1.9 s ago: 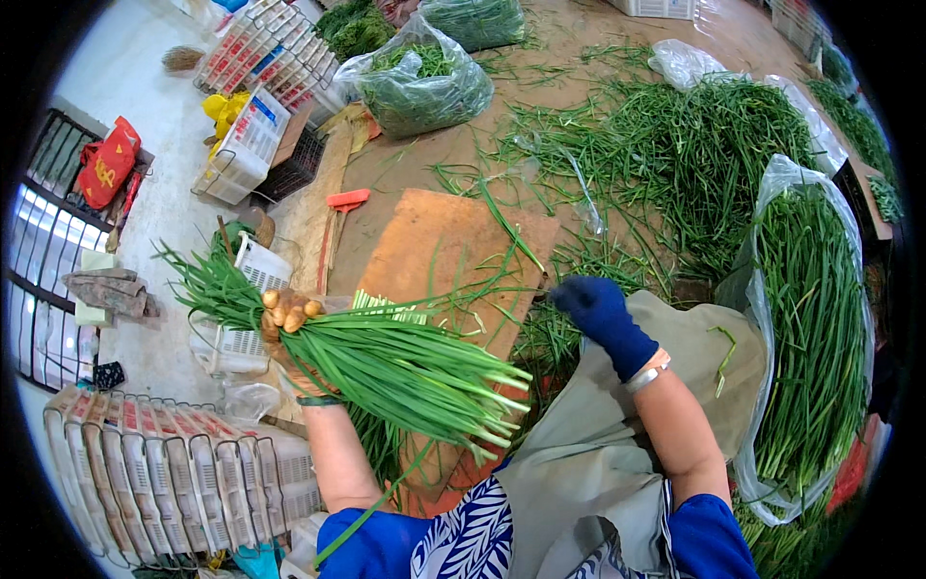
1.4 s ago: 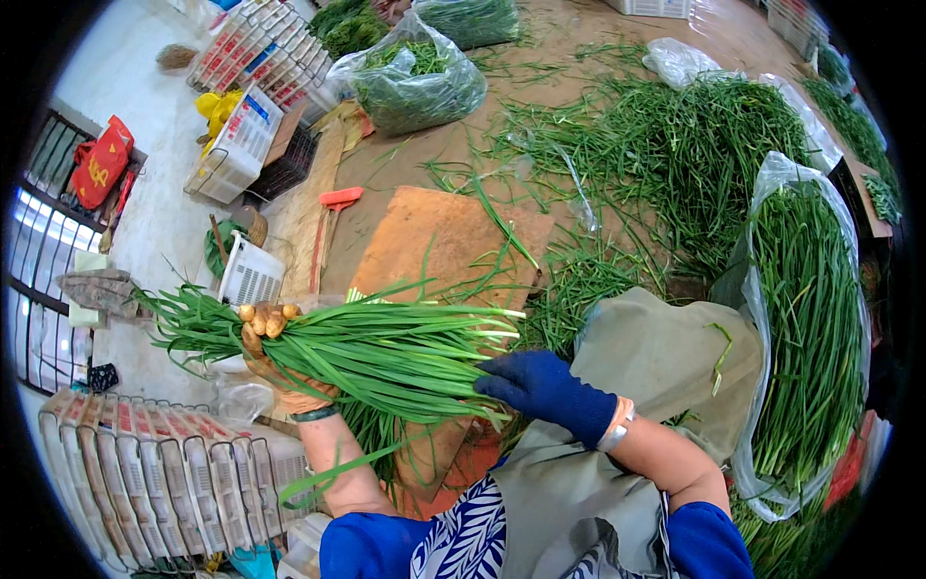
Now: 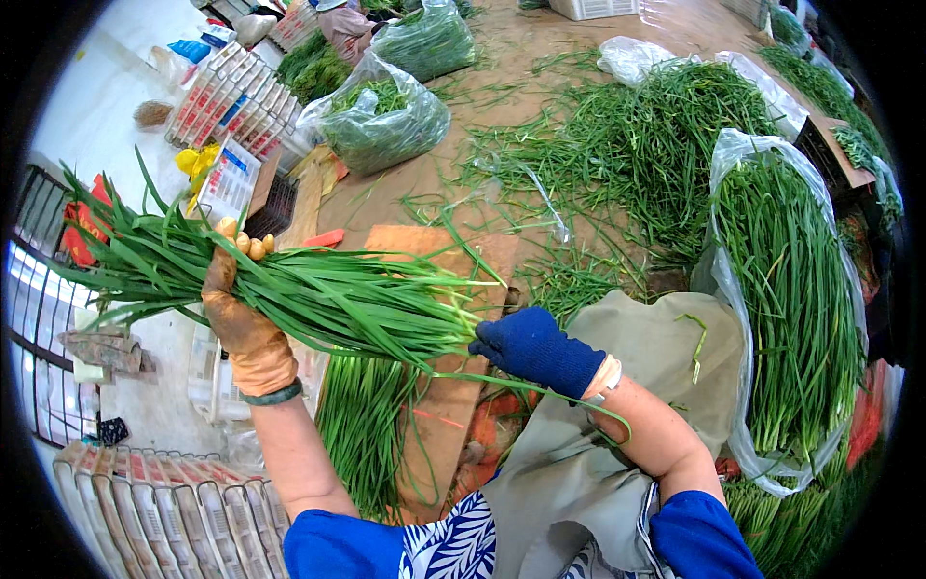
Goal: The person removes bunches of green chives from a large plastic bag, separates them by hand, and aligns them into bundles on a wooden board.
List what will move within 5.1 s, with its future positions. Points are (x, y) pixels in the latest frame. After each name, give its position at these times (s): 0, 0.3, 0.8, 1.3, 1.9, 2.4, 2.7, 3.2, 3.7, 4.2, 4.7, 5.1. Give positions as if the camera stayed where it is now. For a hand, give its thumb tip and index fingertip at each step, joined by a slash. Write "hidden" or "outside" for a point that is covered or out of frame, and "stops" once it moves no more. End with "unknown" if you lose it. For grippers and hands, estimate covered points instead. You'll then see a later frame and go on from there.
bunch of green chives: (297, 287) (264, 260) (298, 214) (285, 202) (286, 208) (284, 220) (354, 202) (523, 297) (534, 315) (610, 289) (616, 298) (621, 310)
left hand: (215, 250)/(230, 226) (172, 215)/(189, 197) (228, 150)/(239, 147) (209, 140)/(219, 138) (196, 147)/(207, 148) (200, 155)/(208, 160) (378, 153)/(373, 144) (386, 313)/(403, 275) (493, 449)/(486, 398) (479, 475)/(481, 472) (523, 432)/(520, 393) (504, 417)/(485, 372)
right hand: (476, 351)/(492, 340) (554, 312)/(554, 270) (444, 310)/(455, 331) (481, 287)/(502, 216) (479, 325)/(485, 253) (528, 298)/(532, 254) (389, 295)/(399, 163) (524, 250)/(493, 231) (536, 257)/(504, 244) (648, 239)/(596, 194) (654, 263)/(599, 201) (662, 264)/(601, 199)

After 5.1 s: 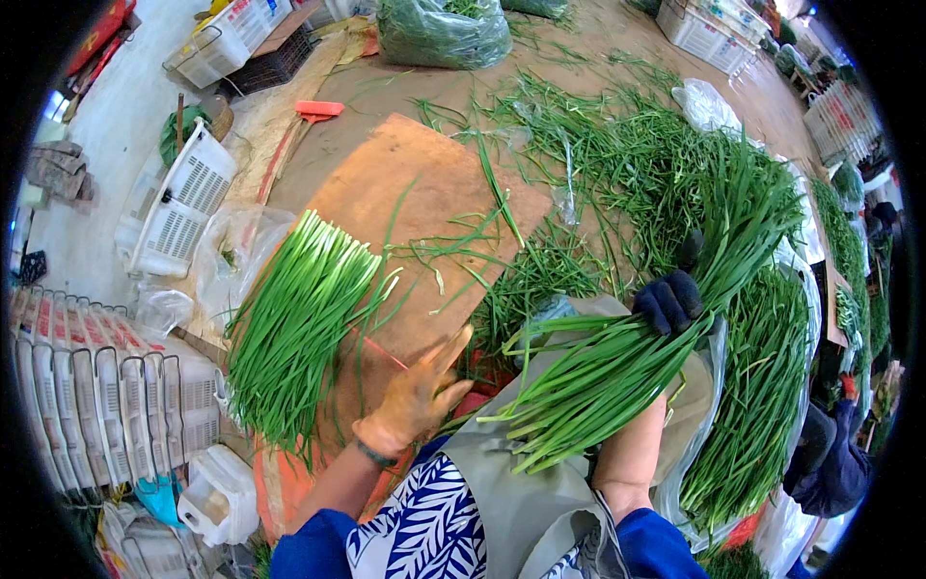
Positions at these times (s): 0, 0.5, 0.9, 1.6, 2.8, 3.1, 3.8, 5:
bunch of green chives: (658, 340) (655, 340) (631, 315) (612, 307) (444, 276) (443, 275) (442, 269) (455, 277)
left hand: (469, 386)/(469, 331) (440, 405)/(450, 392) (544, 405)/(543, 360) (470, 405)/(468, 345) (458, 380)/(499, 367) (458, 380)/(497, 367) (495, 403)/(507, 390) (492, 421)/(504, 408)
right hand: (717, 322)/(689, 229) (710, 314)/(669, 231) (677, 295)/(632, 227) (664, 282)/(610, 220) (537, 352)/(533, 344) (492, 398)/(491, 363) (481, 364)/(493, 331) (498, 409)/(503, 405)

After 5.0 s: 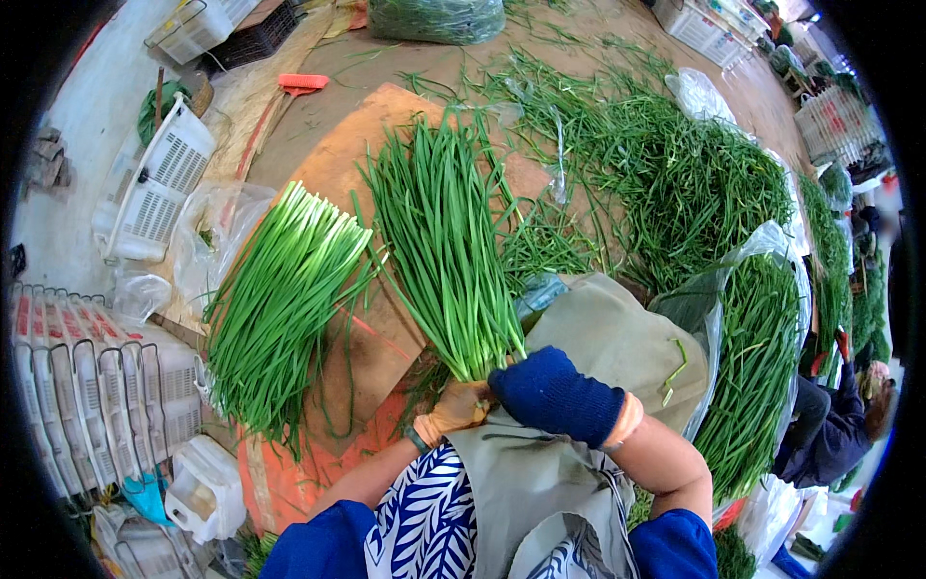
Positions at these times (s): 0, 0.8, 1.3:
left hand: (487, 404)/(499, 390) (502, 399)/(508, 378) (498, 396)/(506, 365)
right hand: (499, 393)/(504, 388) (479, 358)/(467, 305) (542, 360)/(535, 345)

